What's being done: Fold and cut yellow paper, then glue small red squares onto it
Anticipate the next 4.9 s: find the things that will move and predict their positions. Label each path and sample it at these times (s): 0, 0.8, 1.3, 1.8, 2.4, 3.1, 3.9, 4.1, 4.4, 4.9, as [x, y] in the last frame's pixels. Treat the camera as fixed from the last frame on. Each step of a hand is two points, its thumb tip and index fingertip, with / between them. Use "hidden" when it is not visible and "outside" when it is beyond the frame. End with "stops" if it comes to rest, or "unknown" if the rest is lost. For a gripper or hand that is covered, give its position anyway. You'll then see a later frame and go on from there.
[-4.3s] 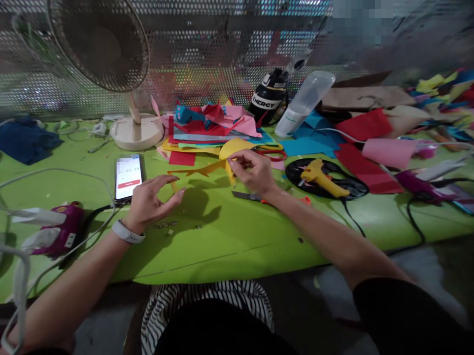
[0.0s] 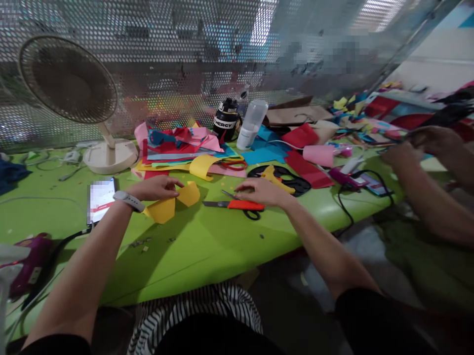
pink paper sheet: hidden hidden hidden [147, 178] [128, 171] [101, 149] [121, 157] [139, 181] [151, 178] [163, 181]
red paper sheet: [156, 175] [156, 175] [156, 175] [156, 175] [156, 175] [149, 180] [154, 161] [155, 157] [155, 154] [157, 151]
left hand: [180, 196]/[184, 191] [166, 190]/[168, 191] [138, 175]/[141, 178] [138, 180]/[140, 180] [103, 148]/[96, 146] [76, 126]/[72, 128] [88, 137]/[87, 135] [134, 165]/[131, 158] [138, 158]/[135, 152] [156, 176]/[151, 175]
right hand: [234, 196]/[235, 194] [213, 191]/[212, 186] [169, 208]/[165, 197] [162, 190]/[161, 187] [183, 223]/[170, 221] [162, 186]/[165, 183] [163, 165]/[162, 164] [163, 157]/[165, 155] [165, 153]/[166, 152] [167, 152]/[167, 150]

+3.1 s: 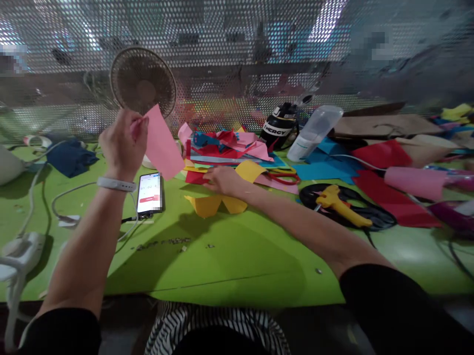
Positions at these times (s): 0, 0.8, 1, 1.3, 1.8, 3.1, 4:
pink paper sheet: [161, 143] [174, 152] [187, 177] [193, 175] [203, 179] [207, 171] hidden
red paper sheet: [196, 177] [200, 160] [202, 156] [202, 153] [204, 151] [200, 151] [262, 186]
left hand: [146, 121]/[142, 122] [152, 131]/[149, 129] [185, 161]/[183, 155] [185, 154]/[183, 148] [198, 174]/[191, 172] [204, 166]/[203, 158] [208, 204]/[213, 189]
right hand: [203, 185]/[206, 182] [205, 164]/[204, 163] [207, 156]/[208, 154] [210, 152]/[210, 151] [211, 151]/[211, 149] [207, 153]/[206, 152] [263, 205]/[255, 202]

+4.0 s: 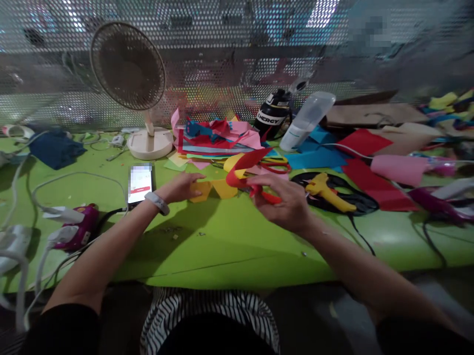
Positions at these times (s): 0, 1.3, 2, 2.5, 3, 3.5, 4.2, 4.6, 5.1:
yellow paper glasses: [212, 188] [209, 176] stops
red paper sheet: [248, 173] [211, 209] stops
left hand: [199, 194]/[205, 179] [211, 224]/[212, 225] [213, 221]/[206, 223] [210, 220]/[195, 221] [198, 210]/[187, 216] [231, 263]/[230, 215] stops
right hand: [251, 192]/[243, 189] [233, 225]/[227, 221] [232, 219]/[236, 221] [236, 218]/[240, 221] [239, 218]/[244, 221] [240, 217]/[244, 220] [237, 219]/[243, 220] [249, 217]/[255, 220] [227, 246]/[225, 213]

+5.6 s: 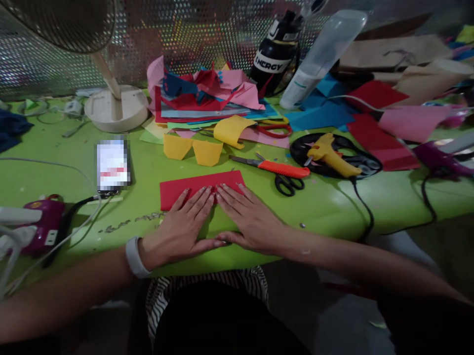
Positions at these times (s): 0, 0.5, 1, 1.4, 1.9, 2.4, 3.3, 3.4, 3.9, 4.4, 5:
left hand: [224, 245]/[217, 198] [218, 253]/[200, 198] [216, 253]/[200, 196] [218, 252]/[203, 199] [213, 258]/[182, 204] [211, 207]/[197, 203] [207, 195]/[201, 193] [208, 195]/[201, 192] [205, 200]/[198, 189] [191, 200]/[187, 175] [169, 202]/[165, 170]
right hand: [217, 236]/[217, 197] [216, 237]/[216, 196] [242, 219]/[245, 180] [216, 243]/[211, 197] [217, 241]/[210, 197] [216, 239]/[209, 198] [218, 197]/[219, 191] stops

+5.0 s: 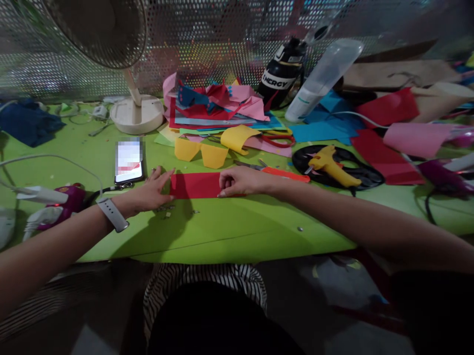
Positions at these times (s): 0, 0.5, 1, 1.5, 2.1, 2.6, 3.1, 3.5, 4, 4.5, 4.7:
orange utility knife: [277, 174] [277, 174] [277, 174] [275, 171] [272, 169] [275, 170] [287, 187] [280, 200] [280, 191] [273, 199] [271, 198]
left hand: [176, 197]/[174, 169] [184, 193]/[186, 173] [215, 229]/[214, 190] [215, 229]/[214, 189] [204, 225]/[205, 188] [225, 229]/[228, 193] [224, 229]/[229, 192] unknown
right hand: [219, 198]/[223, 190] [219, 198]/[222, 191] [214, 195]/[222, 188] [238, 196]/[243, 189] [280, 176]/[280, 175] [294, 178]/[281, 165] [296, 183]/[300, 195] [274, 206]/[288, 200] [288, 198]/[284, 185] [283, 203]/[273, 191] [282, 203]/[270, 191]

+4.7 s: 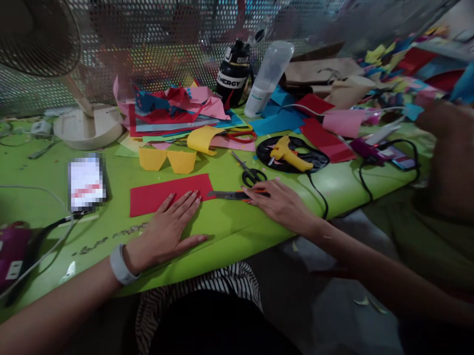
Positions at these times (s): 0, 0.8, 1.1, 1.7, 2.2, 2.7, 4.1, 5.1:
orange utility knife: [244, 196] [244, 193] [245, 194] [242, 196] [242, 200] [240, 200] [228, 204] [225, 203]
left hand: [206, 240]/[205, 199] [211, 241]/[209, 196] [210, 241]/[207, 196] [211, 241]/[208, 196] [211, 242]/[208, 196] [211, 242]/[206, 196] [203, 241]/[196, 194] [198, 242]/[189, 195]
right hand: [254, 200]/[242, 190] [254, 194]/[240, 188] [256, 195]/[240, 190] [255, 199]/[240, 192] [251, 202]/[238, 194] [248, 204]/[234, 196] [240, 208]/[227, 200] [237, 209]/[225, 200]

